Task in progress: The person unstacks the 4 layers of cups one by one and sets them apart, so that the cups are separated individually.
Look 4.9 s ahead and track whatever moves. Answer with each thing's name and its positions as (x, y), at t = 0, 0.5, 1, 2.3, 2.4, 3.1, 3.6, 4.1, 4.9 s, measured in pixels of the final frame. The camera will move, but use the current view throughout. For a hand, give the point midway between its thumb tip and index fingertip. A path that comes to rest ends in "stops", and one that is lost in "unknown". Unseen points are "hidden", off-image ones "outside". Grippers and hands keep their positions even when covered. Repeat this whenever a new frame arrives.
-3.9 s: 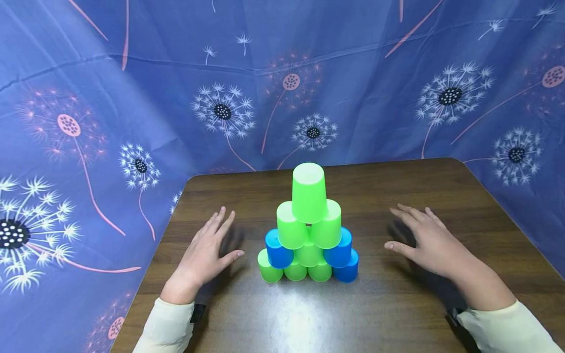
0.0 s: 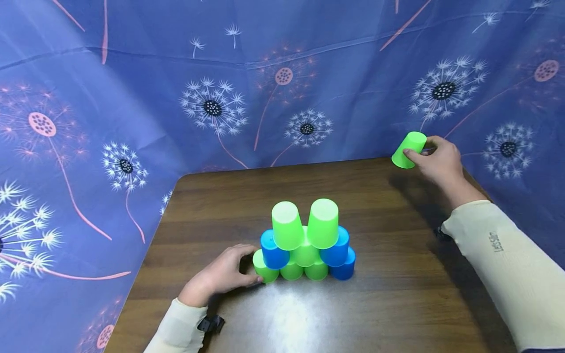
green plastic cup: (409, 150) (418, 162) stops
green plastic cup: (323, 224) (323, 224) (323, 224) (323, 224) (323, 224) (323, 224) (325, 222) (359, 197) (414, 165)
right hand: (422, 146) (433, 158) (432, 162) (352, 187) (347, 195) (325, 218) (329, 216) (367, 190) (427, 154)

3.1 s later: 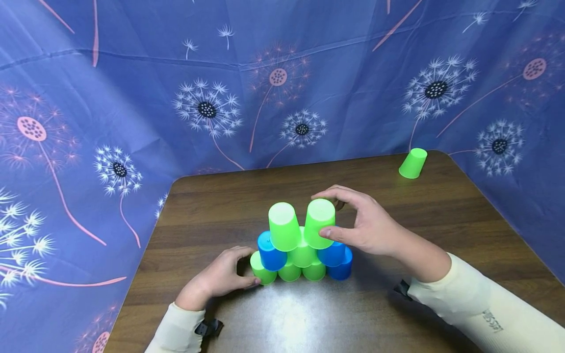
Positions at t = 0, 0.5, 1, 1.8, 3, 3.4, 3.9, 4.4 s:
green plastic cup: (320, 224) (322, 222) (354, 196) (408, 163) (445, 168) (447, 171) stops
right hand: (322, 218) (325, 215) (363, 189) (420, 152) (462, 158) (465, 161) (465, 165) (469, 162)

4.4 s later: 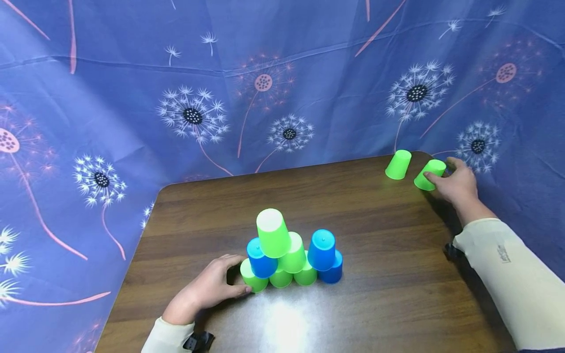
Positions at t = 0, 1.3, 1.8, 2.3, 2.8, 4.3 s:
green plastic cup: (274, 232) (274, 232) (273, 231) (276, 224) (317, 187) (417, 188)
right hand: (450, 162) (296, 203) (272, 224) (277, 219) (328, 178) (433, 179)

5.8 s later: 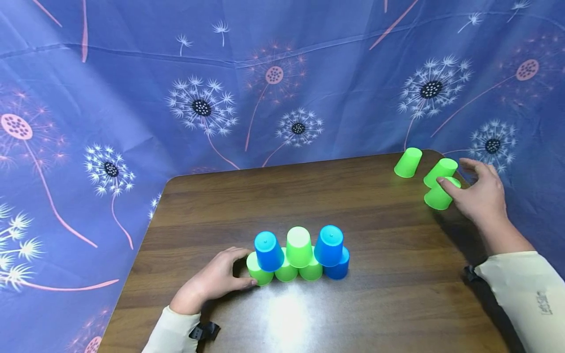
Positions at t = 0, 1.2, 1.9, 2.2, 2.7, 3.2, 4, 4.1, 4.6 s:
blue plastic cup: (329, 246) (329, 246) (331, 246) (332, 246) (335, 242) (347, 232) (387, 209) (393, 207) (421, 201)
right hand: (461, 169) (349, 220) (332, 240) (329, 241) (334, 237) (348, 226) (394, 201) (400, 199) (431, 194)

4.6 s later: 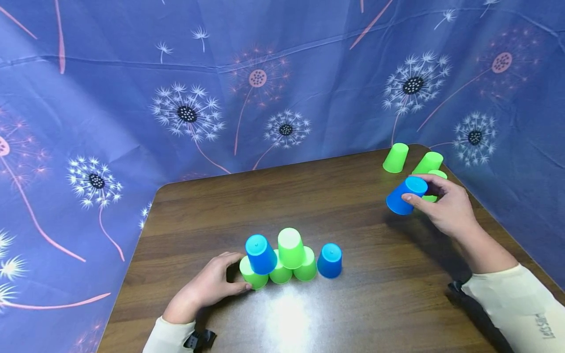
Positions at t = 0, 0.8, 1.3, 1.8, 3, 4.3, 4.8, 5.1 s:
blue plastic cup: (406, 195) (438, 201) (453, 202) (456, 205) stops
right hand: (417, 188) (451, 193) (467, 195) (470, 199) (410, 185) (304, 231) (291, 244) (289, 246)

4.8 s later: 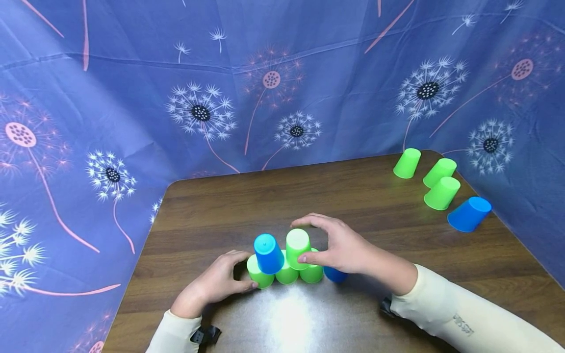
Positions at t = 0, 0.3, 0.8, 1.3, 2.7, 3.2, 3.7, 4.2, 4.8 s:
green plastic cup: (298, 249) (298, 249) (299, 249) (319, 223) (385, 181) (392, 178) stops
right hand: (300, 245) (297, 247) (297, 247) (323, 218) (393, 174) (402, 170) (405, 168) (404, 169) (394, 156)

